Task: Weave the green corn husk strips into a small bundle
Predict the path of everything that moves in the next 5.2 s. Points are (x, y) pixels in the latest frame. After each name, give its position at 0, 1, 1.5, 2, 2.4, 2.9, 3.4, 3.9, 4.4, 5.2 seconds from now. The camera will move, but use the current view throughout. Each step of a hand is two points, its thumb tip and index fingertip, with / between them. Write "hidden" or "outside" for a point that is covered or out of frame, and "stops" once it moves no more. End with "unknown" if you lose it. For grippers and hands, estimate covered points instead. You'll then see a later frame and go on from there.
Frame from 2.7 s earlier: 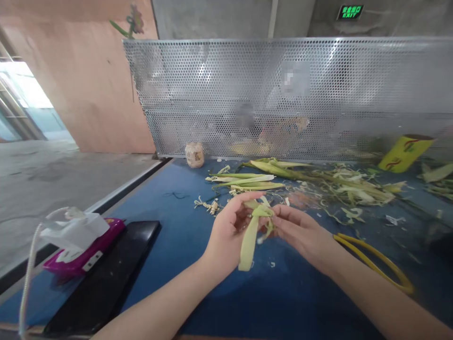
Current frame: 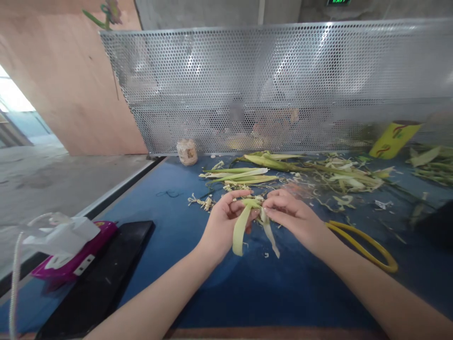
green corn husk strip bundle: (252, 207) (251, 204) (252, 204) (247, 199) (244, 199) (252, 205) (259, 204) (257, 209) (262, 205) (254, 214)
left hand: (265, 209)/(251, 194) (258, 208)/(245, 192) (260, 209)/(247, 193) (250, 198)/(240, 187) (246, 196)/(235, 184) (251, 201)/(239, 182) (258, 213)/(220, 174) (253, 206)/(221, 169) (253, 205)/(217, 170) (265, 215)/(242, 182)
right hand: (266, 208)/(262, 216) (265, 210)/(266, 213) (261, 210)/(260, 214) (257, 218)/(262, 225) (260, 231)/(254, 229) (260, 220)/(249, 213) (260, 204)/(261, 212) (256, 213)/(256, 215) (258, 205)/(264, 217) (257, 209)/(259, 210)

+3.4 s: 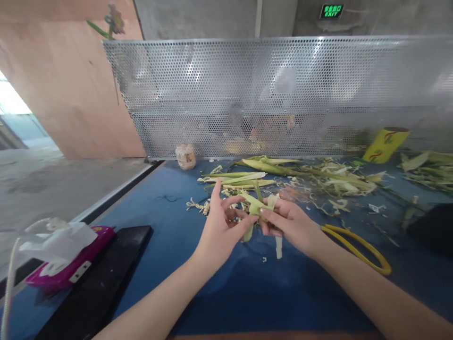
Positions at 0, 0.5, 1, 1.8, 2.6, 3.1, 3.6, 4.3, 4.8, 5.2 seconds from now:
green corn husk strip bundle: (258, 209) (256, 213) (260, 209) (253, 218) (251, 216) (250, 216) (250, 213) (259, 211) (252, 212) (247, 210)
left hand: (257, 217)/(219, 179) (251, 210)/(220, 174) (252, 209)/(216, 175) (263, 219)/(241, 187) (247, 203)/(230, 185) (244, 207)/(214, 180) (237, 201)/(214, 172) (260, 219)/(230, 184) (255, 216)/(228, 180) (254, 211)/(228, 181)
right hand: (258, 209)/(259, 216) (254, 217)/(254, 220) (256, 210)/(262, 221) (256, 213)/(257, 215) (251, 213)/(241, 200) (252, 213)/(244, 208) (249, 216)/(250, 226) (256, 205)/(263, 221) (254, 217)/(253, 203) (258, 215)/(253, 200)

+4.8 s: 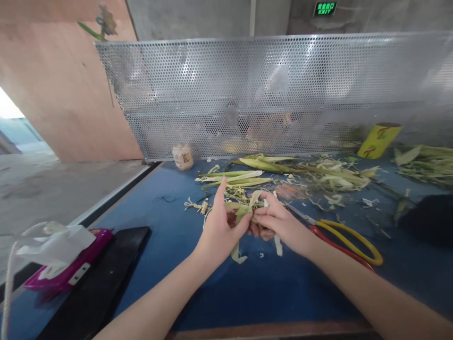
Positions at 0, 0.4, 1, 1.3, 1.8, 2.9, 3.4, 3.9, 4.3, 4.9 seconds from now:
green corn husk strip bundle: (248, 210) (243, 207) (249, 217) (254, 209) (259, 202) (253, 208) (250, 211) (250, 216) (245, 210) (248, 211)
left hand: (251, 213)/(224, 179) (250, 209)/(225, 180) (260, 227)/(222, 182) (254, 219)/(213, 181) (255, 217)/(222, 183) (257, 222)/(224, 186) (255, 214)/(217, 180) (259, 216)/(229, 181) (253, 212)/(219, 178) (246, 204)/(216, 180)
right hand: (250, 214)/(249, 201) (254, 212)/(249, 197) (245, 220)/(233, 204) (253, 203)/(243, 199) (256, 200)/(262, 208) (253, 204)/(256, 217) (254, 202)/(241, 192) (257, 202)/(244, 219) (252, 208)/(246, 214) (252, 215)/(247, 218)

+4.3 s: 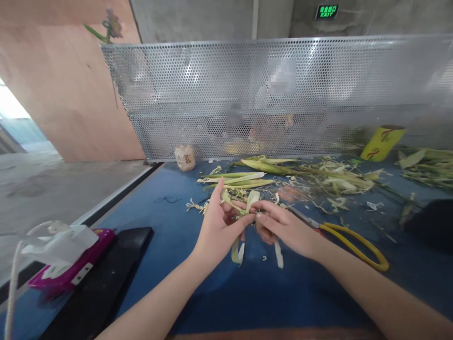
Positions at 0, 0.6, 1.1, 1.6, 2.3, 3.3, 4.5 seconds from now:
green corn husk strip bundle: (248, 212) (251, 213) (254, 214) (256, 214) (254, 214) (255, 212) (256, 220)
left hand: (256, 214)/(222, 178) (250, 205)/(218, 181) (252, 208)/(216, 177) (249, 207)/(219, 174) (248, 203)/(212, 177) (259, 215)/(218, 181) (262, 223)/(235, 187)
right hand: (255, 210)/(249, 215) (255, 217)/(250, 219) (253, 215)/(248, 217) (251, 210)/(251, 220) (253, 208)/(259, 219) (256, 205)/(254, 206) (259, 209)/(260, 217)

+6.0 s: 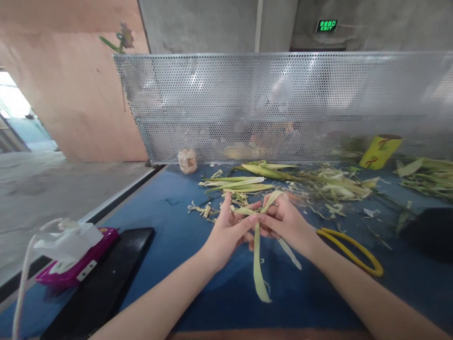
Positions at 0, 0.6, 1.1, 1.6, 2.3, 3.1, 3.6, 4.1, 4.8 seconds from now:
green corn husk strip bundle: (258, 216) (249, 215) (250, 216) (252, 213) (250, 216) (253, 216) (251, 220) (252, 227) (261, 233)
left hand: (260, 215)/(226, 191) (249, 211)/(221, 191) (253, 214)/(222, 188) (252, 218)/(226, 183) (249, 217)/(218, 187) (256, 224)/(227, 188) (252, 226)/(222, 189) (255, 228)/(229, 190) (263, 228)/(240, 199)
right hand: (254, 212)/(263, 209) (257, 226)/(252, 217) (256, 218)/(256, 223) (251, 213)/(259, 218) (258, 227)/(244, 225) (258, 215)/(256, 214) (259, 219)/(257, 226) (263, 210)/(258, 215) (273, 218)/(275, 225)

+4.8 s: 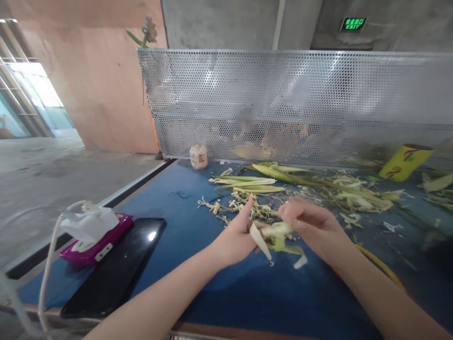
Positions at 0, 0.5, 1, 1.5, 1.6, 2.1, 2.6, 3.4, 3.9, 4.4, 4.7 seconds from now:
green corn husk strip bundle: (275, 234) (274, 236) (269, 233) (260, 215) (260, 215) (243, 200) (247, 201) (261, 209) (276, 211) stops
left hand: (276, 229)/(251, 197) (274, 227)/(252, 198) (275, 238)/(252, 199) (264, 205)/(253, 193) (265, 206)/(252, 192) (234, 192)/(226, 181) (255, 204)/(232, 179) (265, 214)/(238, 180) (272, 226)/(255, 185) (269, 232)/(251, 179) (279, 239)/(246, 179)
right hand: (290, 220)/(290, 227) (282, 228)/(292, 234) (267, 233)/(271, 233) (259, 233)/(274, 243) (261, 229)/(277, 244) (275, 241)/(290, 255) (280, 237)/(292, 254) (268, 230)/(268, 239) (267, 220)/(266, 217) (264, 222)/(261, 213) (268, 215)/(268, 219)

